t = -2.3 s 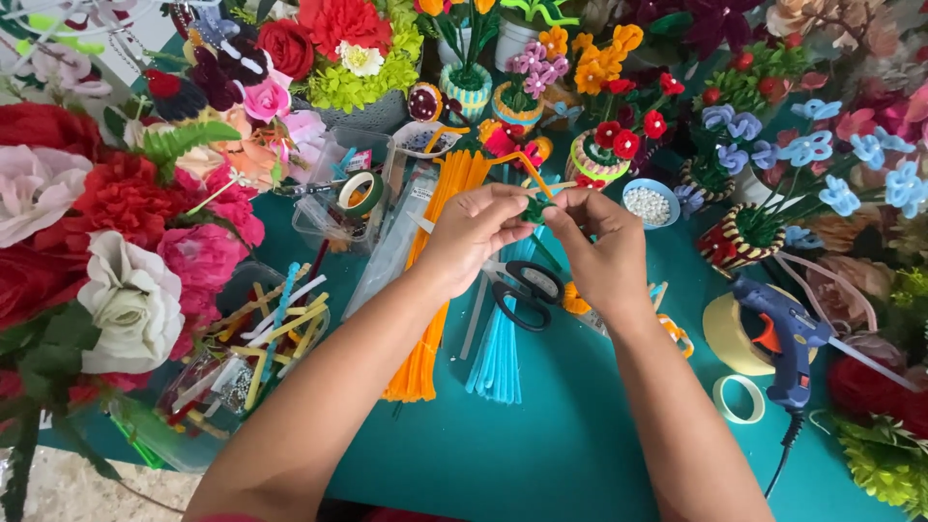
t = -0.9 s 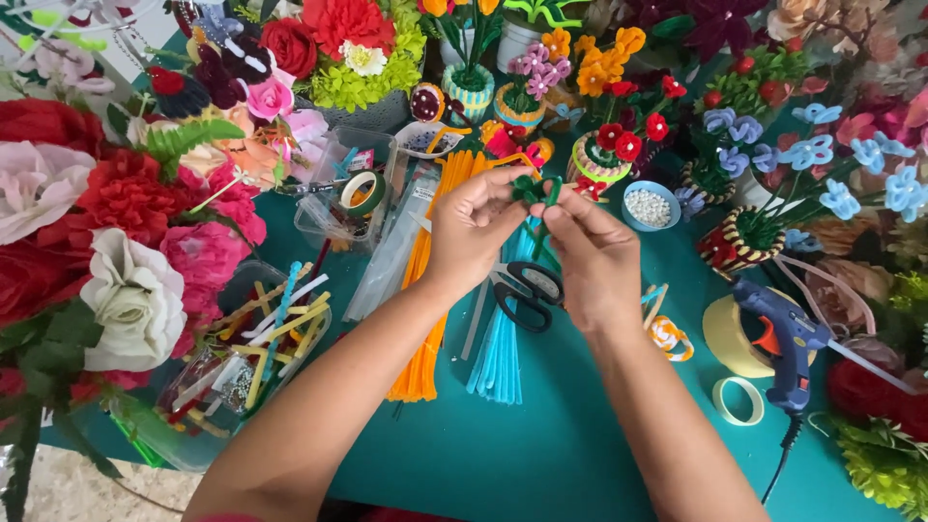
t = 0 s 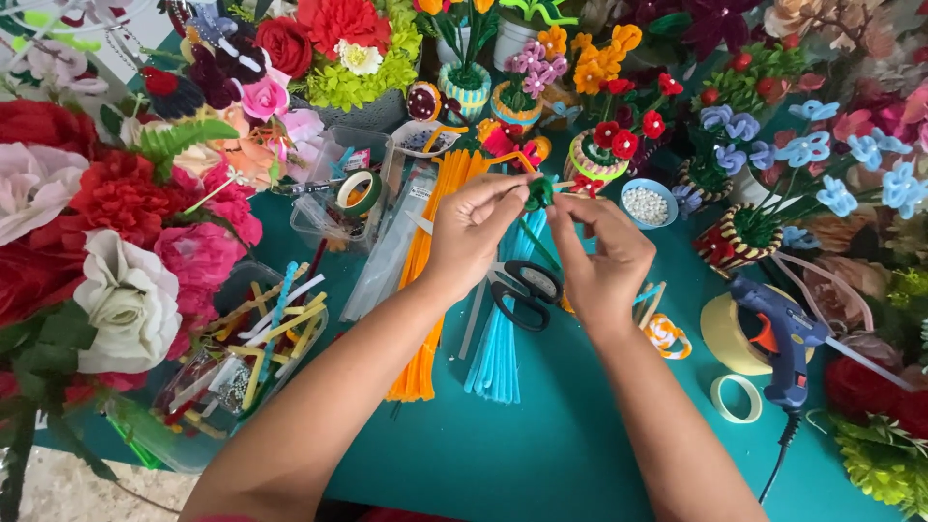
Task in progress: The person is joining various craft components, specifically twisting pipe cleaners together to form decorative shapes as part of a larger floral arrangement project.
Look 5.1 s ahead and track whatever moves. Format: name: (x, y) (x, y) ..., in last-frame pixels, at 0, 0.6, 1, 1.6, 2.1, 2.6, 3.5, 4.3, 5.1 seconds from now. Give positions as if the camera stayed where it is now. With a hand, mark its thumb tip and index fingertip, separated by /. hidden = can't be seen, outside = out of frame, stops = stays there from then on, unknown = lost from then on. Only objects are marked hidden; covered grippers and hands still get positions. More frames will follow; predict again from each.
green looped pipe cleaner piece: (538, 196) (549, 200) (546, 205) (533, 214) (533, 209) (533, 205) (550, 218) (548, 216) (540, 207)
left hand: (526, 195)/(534, 173) (538, 198)/(539, 182) (536, 208)/(539, 193) (531, 206)/(543, 196) (530, 200)/(538, 191) (531, 196)/(539, 186) (535, 215)/(537, 204) (543, 220)/(547, 207) (529, 209)/(535, 194)
right hand: (553, 208)/(554, 195) (558, 208)/(544, 208) (550, 217)/(548, 208) (551, 218)/(544, 210) (537, 220)/(559, 208) (542, 219)/(552, 202) (562, 219)/(550, 232) (552, 217)/(549, 222) (547, 214)/(538, 202)

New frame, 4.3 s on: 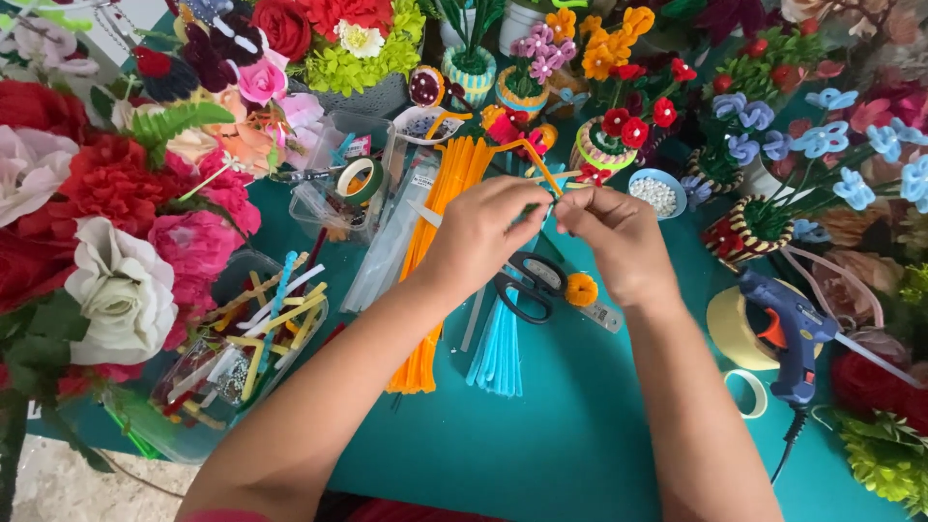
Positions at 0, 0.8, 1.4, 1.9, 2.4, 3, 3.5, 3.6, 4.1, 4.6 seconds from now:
left hand: (548, 211)/(552, 197) (534, 199)/(540, 184) (538, 199)/(541, 189) (532, 194)/(540, 191) (530, 194)/(538, 186) (537, 209)/(531, 177) (557, 220)/(557, 176) (555, 219)/(556, 176) (540, 220)/(549, 196) (545, 228)/(551, 203)
right hand: (556, 208)/(554, 213) (552, 205)/(542, 192) (537, 205)/(543, 195) (551, 201)/(538, 195) (548, 217)/(557, 191) (551, 216)/(556, 189) (567, 202)/(580, 183) (564, 204)/(577, 185) (572, 203)/(556, 199) (575, 221)/(566, 214)

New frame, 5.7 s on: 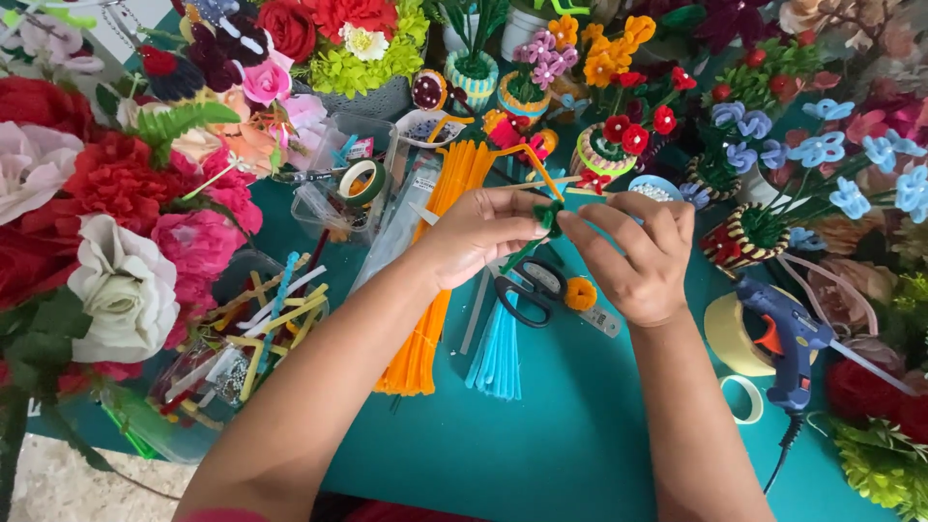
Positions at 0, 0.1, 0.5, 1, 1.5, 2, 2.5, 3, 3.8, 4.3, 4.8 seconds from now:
green looped pipe cleaner piece: (548, 218) (549, 214) (549, 215) (545, 194) (548, 211) (548, 206) (546, 202) (552, 212) (552, 195) (551, 199) (556, 208)
left hand: (544, 232)/(552, 208) (545, 231)/(553, 206) (544, 230)/(553, 205) (539, 212)/(546, 180) (547, 205)/(552, 195) (546, 200)/(551, 193) (536, 198)/(543, 188) (545, 209)/(551, 193) (542, 199)/(542, 182) (540, 196)/(545, 189) (545, 199)/(555, 190)
right hand: (570, 226)/(564, 223) (573, 223)/(567, 220) (567, 216)/(561, 220) (557, 202)/(550, 197) (554, 213)/(553, 213) (558, 207)/(556, 207) (557, 206)/(552, 205) (562, 202)/(552, 207) (564, 196)/(558, 205) (571, 192)/(560, 197) (574, 196)/(569, 199)

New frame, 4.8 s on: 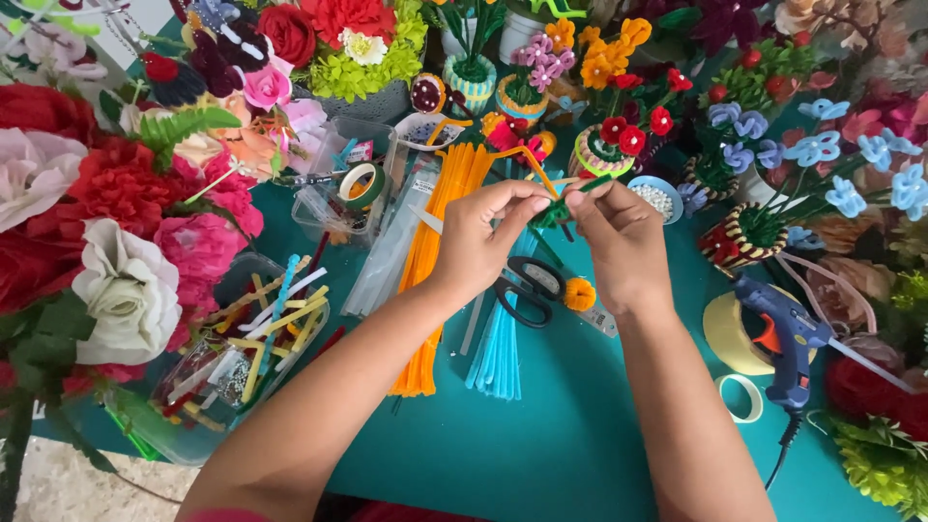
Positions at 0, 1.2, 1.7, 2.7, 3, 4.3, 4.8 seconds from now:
green looped pipe cleaner piece: (554, 209) (536, 192) (550, 191) (538, 202) (535, 211) (549, 192) (548, 192)
left hand: (543, 200)/(553, 191) (522, 189)/(530, 179) (541, 201)/(546, 188) (527, 191)/(536, 184) (533, 203)/(533, 180) (535, 199)/(540, 193) (533, 189)/(547, 180)
right hand: (572, 197)/(567, 200) (540, 209)/(560, 192) (555, 197)/(550, 204) (556, 200)/(546, 205) (548, 201)/(538, 208) (553, 210)/(543, 211) (562, 206)/(564, 199)

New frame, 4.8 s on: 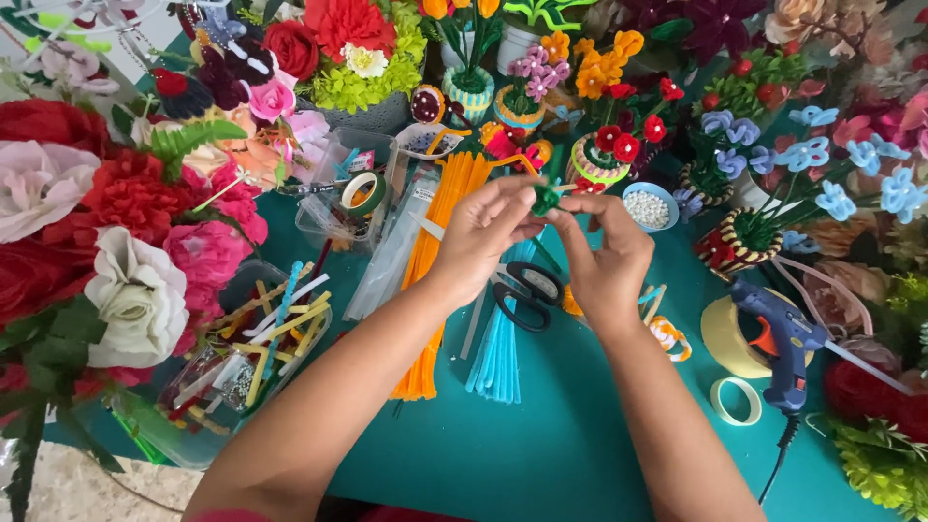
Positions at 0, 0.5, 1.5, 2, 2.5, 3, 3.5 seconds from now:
left hand: (529, 196)/(542, 187) (530, 199)/(536, 179) (531, 200)/(531, 169) (527, 191)/(538, 178) (530, 194)/(543, 184) (528, 194)/(527, 160) (528, 202)/(536, 191)
right hand: (558, 212)/(559, 205) (553, 214)/(552, 207) (543, 217)/(558, 199) (540, 212)/(550, 214) (550, 208)/(556, 202) (546, 211)/(564, 183) (559, 207)/(581, 187)

